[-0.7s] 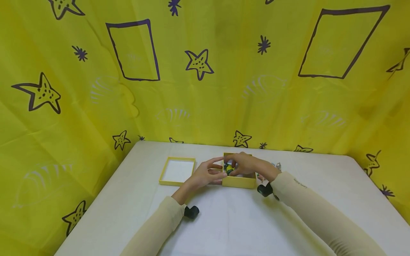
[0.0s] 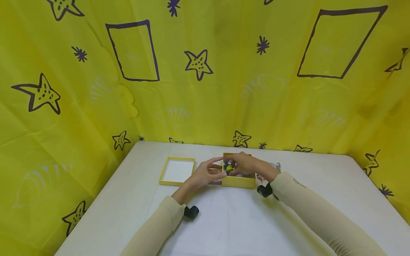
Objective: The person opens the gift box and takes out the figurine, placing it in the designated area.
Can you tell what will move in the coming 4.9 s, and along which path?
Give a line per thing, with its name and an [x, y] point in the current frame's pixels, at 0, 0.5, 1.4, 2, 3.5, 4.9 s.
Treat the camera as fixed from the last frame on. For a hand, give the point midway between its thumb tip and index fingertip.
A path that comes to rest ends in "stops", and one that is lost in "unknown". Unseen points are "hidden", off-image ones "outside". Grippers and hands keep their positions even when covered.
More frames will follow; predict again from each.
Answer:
yellow minion figurine with green base: [229, 169] [233, 164] [246, 154] [264, 154] [268, 182] hidden
right hand: [229, 169] [233, 165] [249, 156] [267, 157] [272, 185] unknown

